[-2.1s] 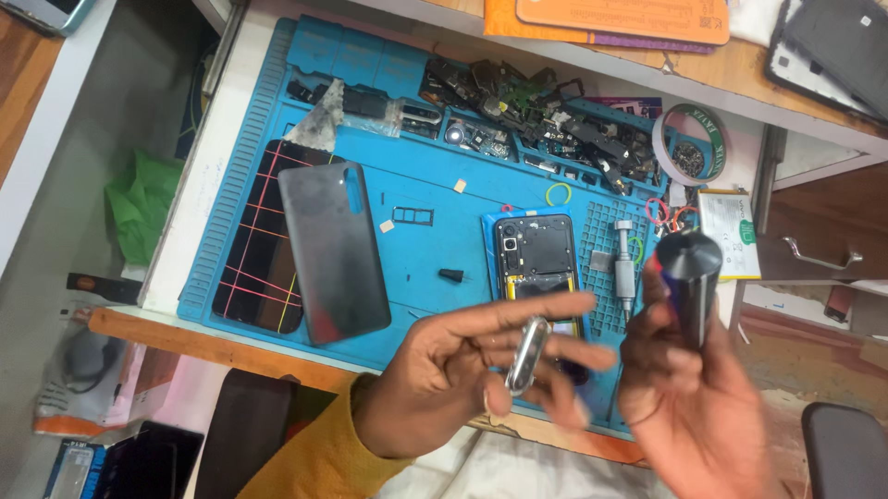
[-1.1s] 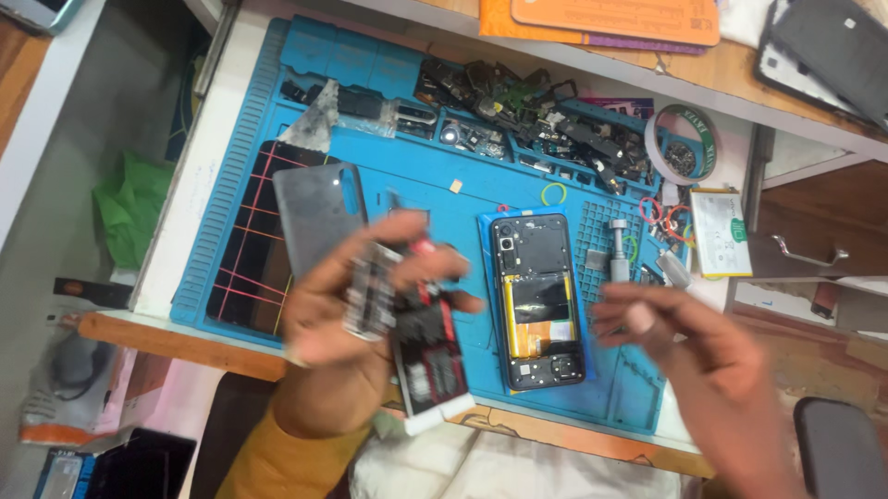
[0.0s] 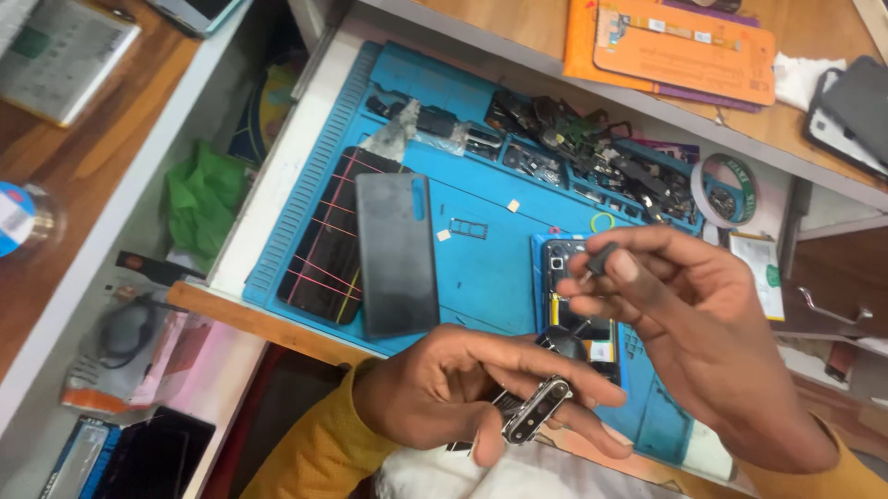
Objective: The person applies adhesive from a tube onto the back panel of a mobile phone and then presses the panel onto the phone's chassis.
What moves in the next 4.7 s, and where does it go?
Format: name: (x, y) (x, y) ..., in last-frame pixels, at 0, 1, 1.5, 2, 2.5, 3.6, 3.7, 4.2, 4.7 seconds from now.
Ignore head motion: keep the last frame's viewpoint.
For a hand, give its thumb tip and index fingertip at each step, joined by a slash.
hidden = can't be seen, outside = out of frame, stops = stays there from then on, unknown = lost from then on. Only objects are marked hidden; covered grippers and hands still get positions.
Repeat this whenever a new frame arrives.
black and red glue tube: (534, 377) (577, 383) (568, 393) (541, 416) (733, 300) (721, 284) stops
small black glue cap: (601, 259) (629, 301) (628, 310) (578, 264) hidden hidden hidden hidden hidden
silver-edged camera lens cover: (537, 410) (539, 425) (538, 428) (550, 379) (440, 252) (612, 409) (624, 407) (666, 358) (646, 339)
dark phone back panel: (395, 255) (395, 255) (395, 255) (395, 255) (395, 255) (395, 255) (395, 255) (410, 250) (551, 299)
left hand: (490, 444)/(592, 385) (486, 455)/(600, 405) (483, 460)/(599, 409) (519, 406)/(605, 331) (433, 283)/(451, 200) (603, 441)/(645, 352) (610, 444)/(620, 321) (432, 256)/(357, 178) (528, 312)/(505, 267)
right hand: (623, 260)/(593, 250) (651, 307)/(620, 283) (636, 314)/(617, 288) (580, 398)/(567, 333) (759, 324)/(756, 304) (611, 436)/(587, 406) (643, 434)/(603, 403) (677, 373)/(652, 348) (658, 357)/(650, 327)

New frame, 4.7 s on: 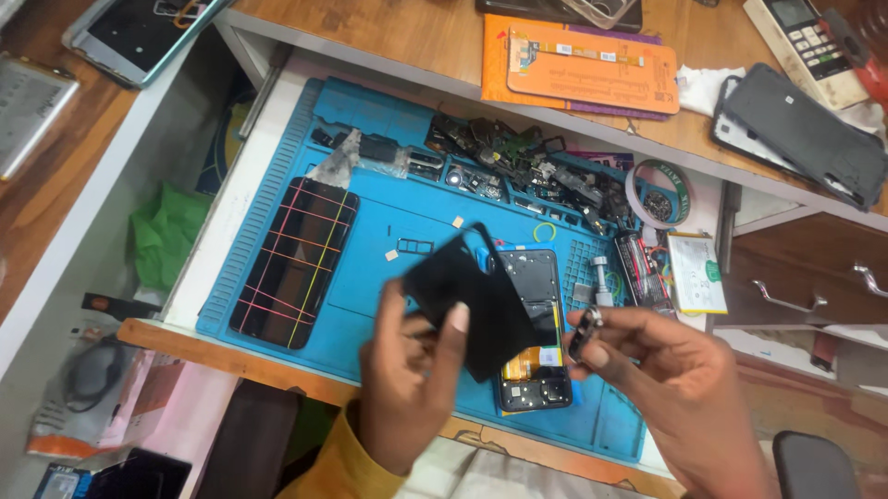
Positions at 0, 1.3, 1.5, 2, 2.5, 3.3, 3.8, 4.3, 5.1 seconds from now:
silver-edged camera lens cover: (584, 333) (513, 278) (521, 283) (513, 301) (483, 322) (485, 324) (486, 323) (469, 314) (474, 320)
dark phone back panel: (469, 301) (491, 330) (495, 339) (479, 361) (442, 381) (446, 382) (449, 381) (440, 376) (447, 385)
left hand: (461, 317)/(441, 277) (497, 355)/(470, 277) (493, 355)/(472, 273) (478, 350)/(466, 289) (475, 345)/(451, 305) (478, 347)/(454, 302) (485, 353)/(455, 301) (472, 343)/(440, 300) (474, 346)/(448, 303)
right hand: (594, 349)/(588, 321) (536, 293)/(543, 268) (539, 291)/(552, 264) (543, 323)/(545, 292) (509, 317)/(506, 290) (496, 309)/(496, 286) (493, 315)/(496, 291) (510, 324)/(502, 292) (508, 325)/(503, 299)

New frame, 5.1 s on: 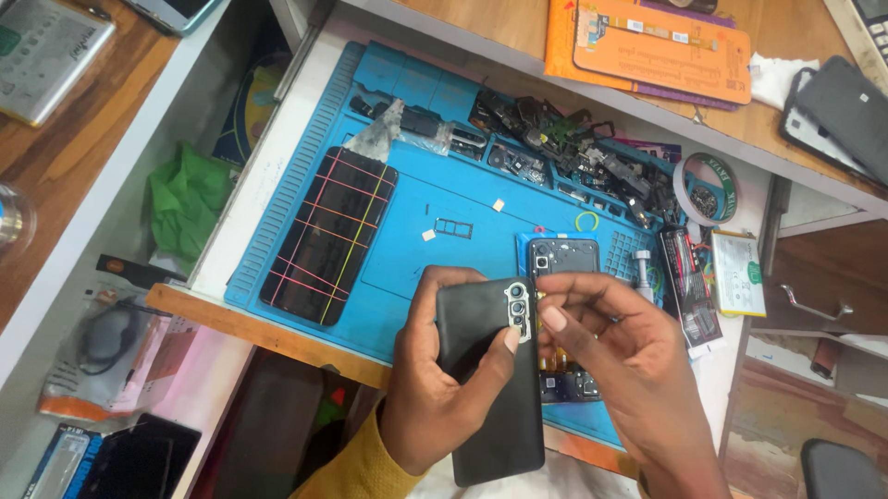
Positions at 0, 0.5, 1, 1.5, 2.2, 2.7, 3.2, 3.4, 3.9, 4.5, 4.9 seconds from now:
silver-edged camera lens cover: (518, 310) (528, 314) (525, 315) (529, 319) (532, 328) (529, 324) (525, 315) (526, 313) (524, 314) (522, 316) (531, 314)
left hand: (515, 338)/(489, 290) (519, 345)/(499, 292) (522, 346)/(500, 293) (521, 348)/(498, 292) (525, 351)/(505, 303) (522, 349)/(503, 300) (513, 343)/(494, 292) (514, 341)/(494, 290) (515, 343)/(493, 293) (514, 344)/(491, 293) (516, 338)/(500, 295)
right hand: (549, 318)/(542, 289) (536, 317)/(535, 282) (534, 316)/(531, 288) (535, 312)/(529, 292) (535, 306)/(534, 296) (532, 324)/(533, 297) (545, 344)/(539, 295) (541, 350)/(539, 301) (532, 348)/(537, 312) (552, 342)/(546, 311) (590, 341)/(554, 363)

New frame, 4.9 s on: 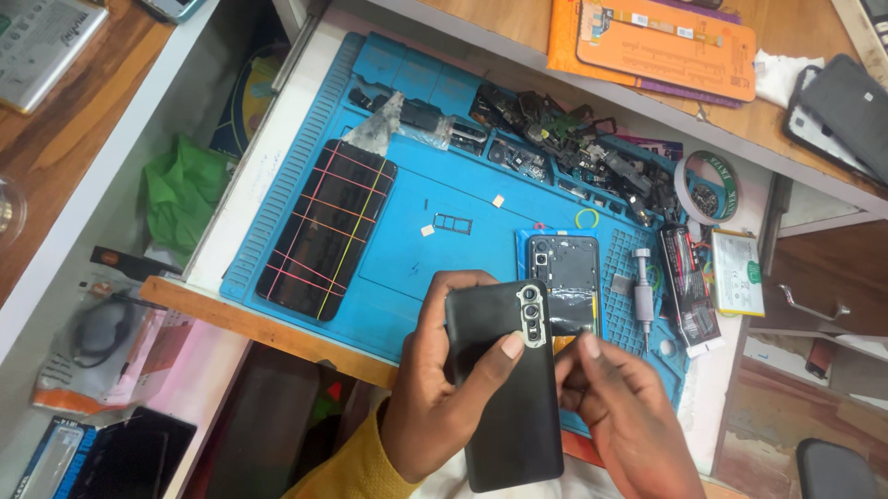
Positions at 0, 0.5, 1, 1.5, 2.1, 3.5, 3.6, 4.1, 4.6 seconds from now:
black and red glue tube: (690, 287) (690, 287) (734, 293) (529, 404) (640, 398) (714, 371) (727, 372) (690, 417) (625, 468)
silver-edged camera lens cover: (531, 316) (519, 250) (513, 251) (392, 214) (431, 227) (529, 361) (524, 344) (560, 341) (582, 360)
dark phone back panel: (504, 384) (493, 321) (487, 327) (404, 301) (422, 301) (477, 424) (485, 411) (526, 417) (545, 438)
left hand: (516, 341)/(500, 297) (508, 323)/(490, 261) (492, 317)/(460, 243) (400, 298)/(372, 223) (440, 292)/(418, 234) (550, 380)/(545, 316) (517, 322)/(529, 282) (452, 295)/(567, 293) (447, 334)/(595, 314)
right hand: (590, 343)/(554, 365) (594, 338)/(564, 329) (706, 307)/(755, 273) (496, 425)/(522, 356) (628, 422)/(642, 360) (763, 387)/(727, 353) (776, 387)/(739, 342) (762, 418)/(694, 368) outside/(601, 375)

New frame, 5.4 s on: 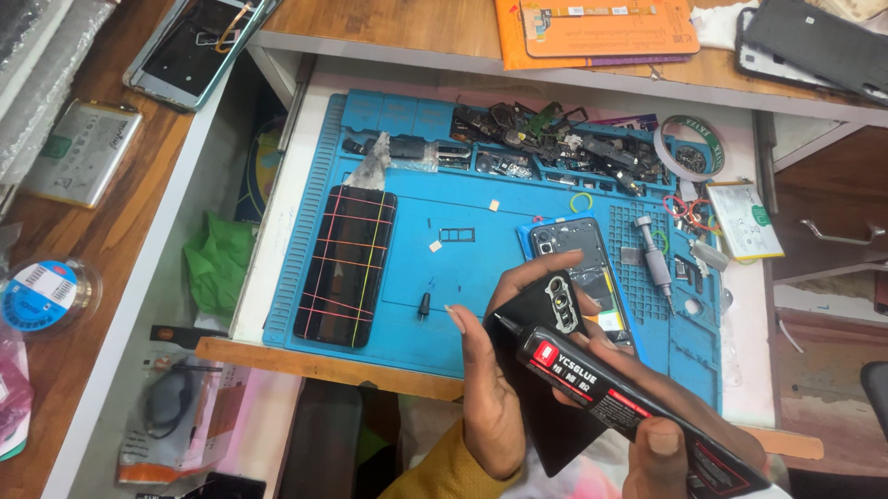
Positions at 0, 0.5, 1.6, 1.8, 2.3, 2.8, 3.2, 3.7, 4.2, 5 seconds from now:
black and red glue tube: (631, 406) (641, 413) (641, 411) (646, 409) (656, 401) (650, 409) (668, 399) (671, 399) (678, 392) (681, 393)
right hand: (656, 409)/(620, 360) (657, 403)/(620, 358) (660, 416)/(631, 371) (665, 410)/(632, 365) (669, 406)/(643, 356) (671, 408)/(636, 357) (683, 401)/(645, 344) (688, 405)/(654, 344) (701, 393)/(656, 332) (705, 400)/(667, 342)

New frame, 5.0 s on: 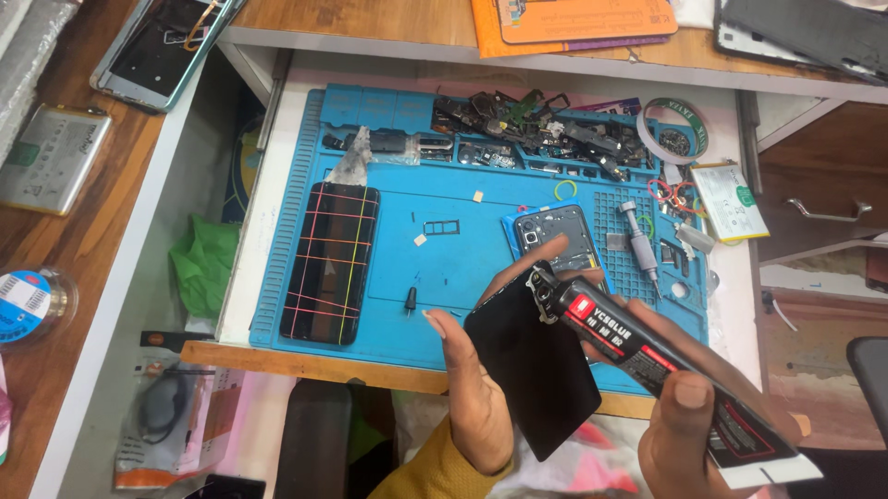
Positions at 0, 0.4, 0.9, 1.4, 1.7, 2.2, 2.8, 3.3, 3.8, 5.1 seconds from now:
black and red glue tube: (669, 376) (680, 371) (680, 303) (766, 285) (753, 300) (679, 390) (613, 422) (611, 426) (618, 419) (634, 411)
silver-edged camera lens cover: (541, 295) (542, 296) (512, 272) (534, 364) (523, 358) (493, 342) (493, 342) (495, 341) (494, 341) (486, 346)
dark phone back panel: (533, 362) (531, 362) (540, 328) (597, 383) (592, 374) (550, 346) (546, 345) (547, 346) (545, 345) (536, 339)
left hand: (423, 311)/(552, 248) (421, 315)/(550, 247) (437, 388)/(449, 231) (500, 290)/(616, 260) (555, 307)/(654, 291) (519, 280)/(594, 271) (500, 271)/(590, 262) (497, 269)/(591, 263) (494, 266)/(590, 262) (478, 268)/(573, 256)
right hand: (691, 382)/(655, 326) (714, 376)/(654, 312) (748, 323)/(668, 265) (838, 299)/(759, 257) (832, 315)/(729, 286) (736, 393)/(642, 331) (632, 415)/(580, 360) (620, 421)/(588, 383) (642, 419)/(576, 365) (648, 405)/(604, 365)

